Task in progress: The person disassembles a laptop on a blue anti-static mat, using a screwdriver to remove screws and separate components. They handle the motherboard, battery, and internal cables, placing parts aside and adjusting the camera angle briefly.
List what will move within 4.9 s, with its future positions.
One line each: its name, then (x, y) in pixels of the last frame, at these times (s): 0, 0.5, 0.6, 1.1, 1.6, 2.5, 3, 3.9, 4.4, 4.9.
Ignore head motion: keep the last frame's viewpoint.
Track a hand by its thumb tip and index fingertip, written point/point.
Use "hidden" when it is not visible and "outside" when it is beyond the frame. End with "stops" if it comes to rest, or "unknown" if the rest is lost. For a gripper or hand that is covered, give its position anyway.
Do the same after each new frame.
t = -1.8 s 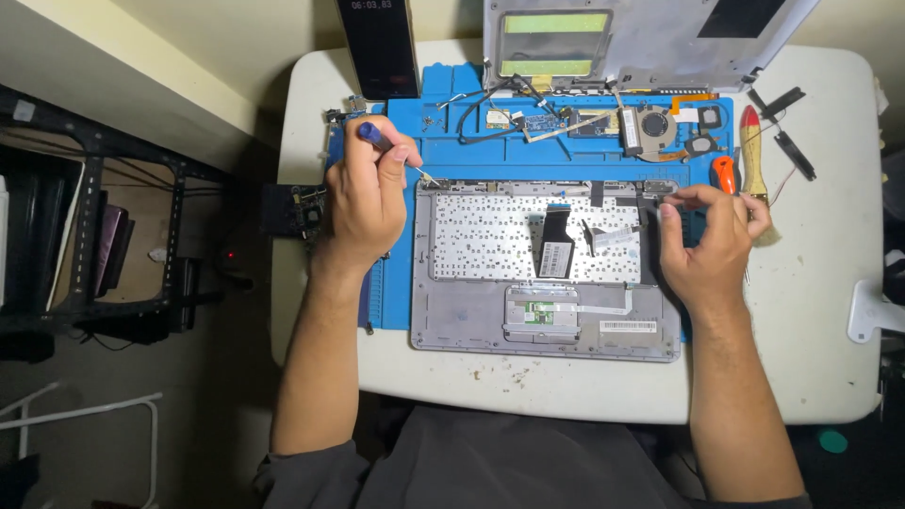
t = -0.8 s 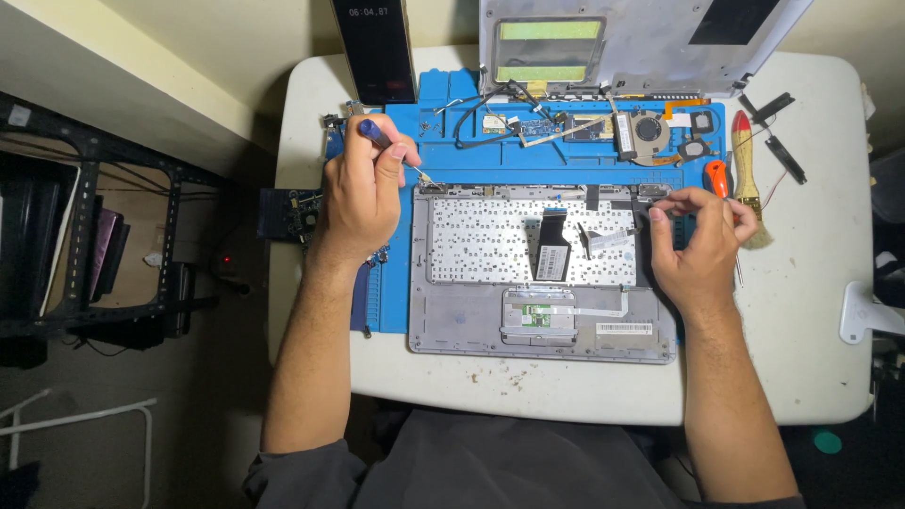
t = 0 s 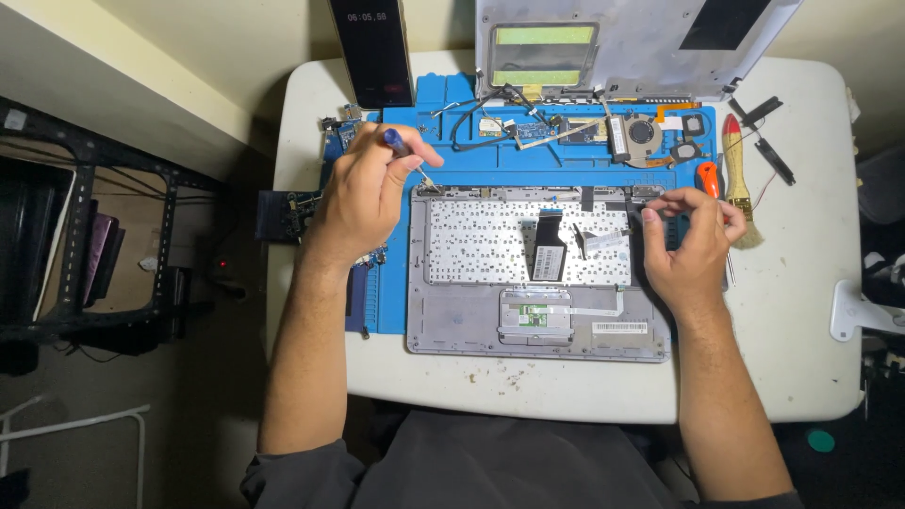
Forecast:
precision screwdriver with blue cap: (410, 160) (427, 151) (437, 142) (420, 150) (416, 147) (424, 144) (422, 150) (379, 194) (402, 211) (395, 216)
left hand: (409, 153)/(427, 161) (437, 143)/(435, 144) (442, 142)/(424, 151) (422, 167)/(419, 135) (431, 156)/(420, 140) (434, 155)/(418, 157) (432, 159)/(423, 164) (364, 175)/(361, 182) (379, 186)/(381, 201) (371, 192)/(374, 205)
right hand: (651, 211)/(667, 198) (495, 192)/(500, 173) (430, 166)/(443, 122) (419, 160)/(402, 110) (414, 155)/(437, 110) (408, 170)/(437, 115) (408, 171)/(432, 114) (484, 236)/(492, 202) (537, 218)/(521, 224) (690, 232)/(686, 224)

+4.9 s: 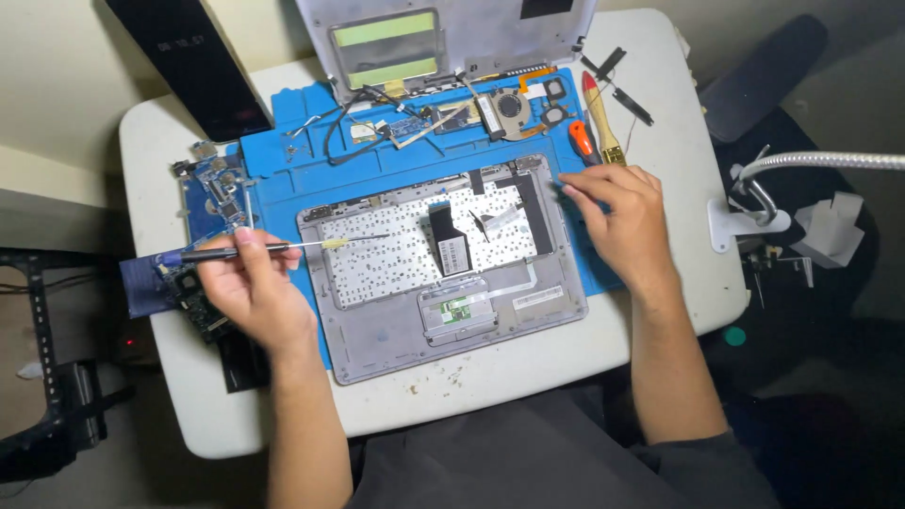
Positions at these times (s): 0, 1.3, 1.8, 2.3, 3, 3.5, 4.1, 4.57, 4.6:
precision screwdriver with blue cap: (274, 247) (237, 253) (212, 217) (231, 201) (246, 189) (284, 202) (289, 211) stops
orange and black screwdriver: (587, 153) (603, 166) (595, 168) stops
left hand: (238, 230)/(246, 243) (202, 245)/(204, 251) (207, 209)/(220, 206) (236, 195)/(248, 197) (263, 185)/(204, 135) (232, 169)/(244, 194) (238, 167)/(241, 186) (239, 161)/(232, 196) (236, 161)/(231, 193)
right hand: (568, 188)/(562, 182) (615, 213)/(607, 198) (591, 216)/(591, 210) (592, 219)/(599, 207) (591, 221)/(599, 209) (605, 221)/(607, 217) stops

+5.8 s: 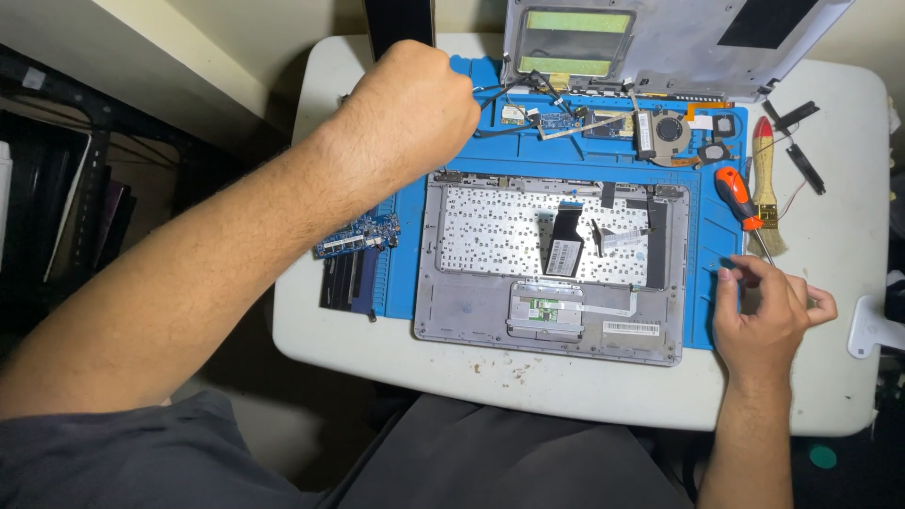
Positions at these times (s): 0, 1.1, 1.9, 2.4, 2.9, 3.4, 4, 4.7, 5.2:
precision screwdriver with blue cap: hidden (444, 162) hidden hidden hidden hidden (455, 149) (594, 226) (583, 174)
left hand: (404, 100)/(406, 144) (407, 100)/(415, 135) (414, 112)/(435, 135) (426, 113)/(432, 146) (408, 107)/(432, 118) (412, 106)/(420, 138) (453, 128)/(405, 134) (594, 229)/(549, 214) (581, 174)/(539, 165)
right hand: (728, 267)/(734, 264) (728, 269)/(731, 263) (712, 274)/(723, 268) (594, 284)/(601, 251) (597, 275)/(614, 246) (597, 275)/(613, 248) (599, 276)/(614, 249) (685, 265)/(685, 271) (705, 259)/(724, 249)

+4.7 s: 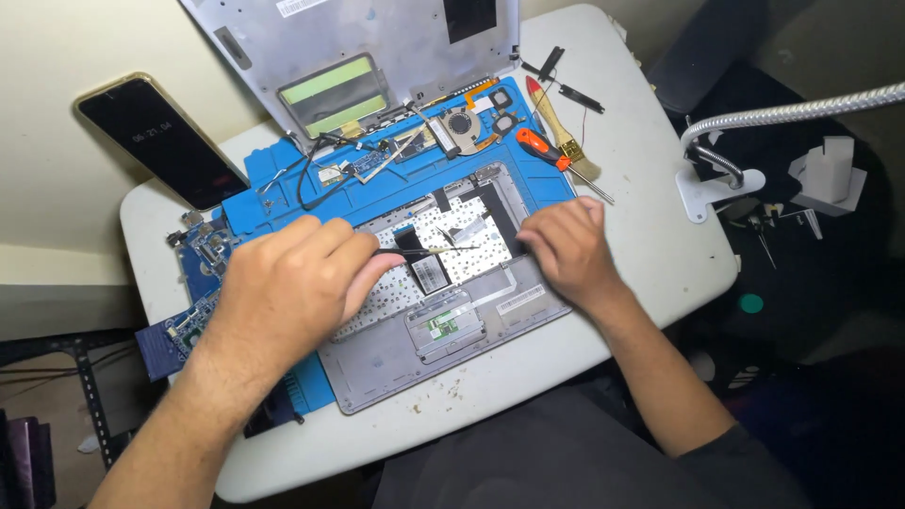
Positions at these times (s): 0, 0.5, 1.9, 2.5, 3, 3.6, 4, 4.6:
precision screwdriver with blue cap: (399, 254) (377, 213) (441, 160) (459, 167) hidden hidden hidden hidden
left hand: (400, 257)/(354, 266) (376, 214)/(336, 226) (427, 159)/(425, 145) (439, 141)/(446, 149) (478, 123)/(458, 152) (499, 121)/(507, 129) (492, 116)/(504, 125) (495, 111)/(507, 121)
right hand: (518, 234)/(523, 238) (538, 218)/(547, 202) (494, 255)/(493, 208) (491, 256)/(492, 206) (491, 257)/(492, 211) stops

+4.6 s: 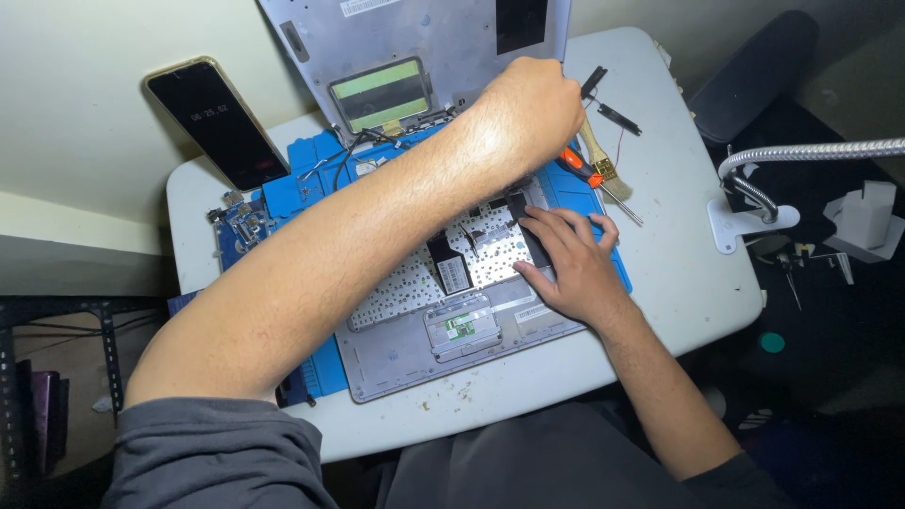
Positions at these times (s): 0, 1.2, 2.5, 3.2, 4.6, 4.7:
left hand: (536, 121)/(546, 132) (538, 123)/(551, 121) (526, 127)/(550, 123) (526, 124)/(541, 123) (514, 144)/(478, 144) (496, 120)/(482, 141)
right hand: (516, 264)/(522, 224) (516, 264)/(521, 223) (516, 263)/(522, 224) (517, 262)/(522, 221) (584, 221)/(586, 216) (583, 222)/(586, 216)

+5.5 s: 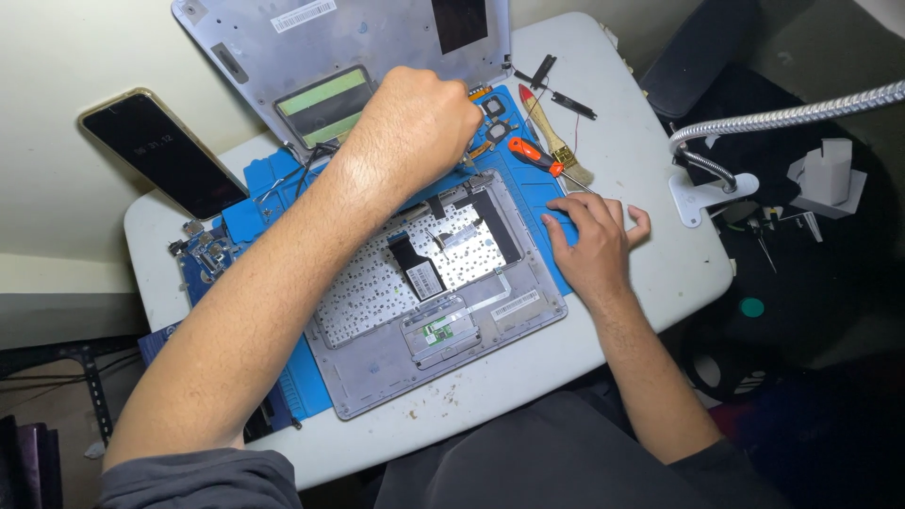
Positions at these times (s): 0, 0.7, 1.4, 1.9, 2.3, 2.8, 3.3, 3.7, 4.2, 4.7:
left hand: (437, 117)/(434, 145) (449, 117)/(441, 141) (501, 131)/(479, 152) (491, 110)/(476, 132) (491, 109)/(495, 128) (479, 117)/(484, 128) (479, 116)/(500, 118) (491, 111)/(498, 111) (499, 117)/(502, 121) (487, 115)/(503, 121)
right hand: (547, 216)/(551, 206) (547, 216)/(551, 208) (549, 216)/(550, 211) (555, 212)/(549, 208) (564, 209)/(559, 202) (560, 210)/(558, 201) (556, 212)/(559, 199) stops

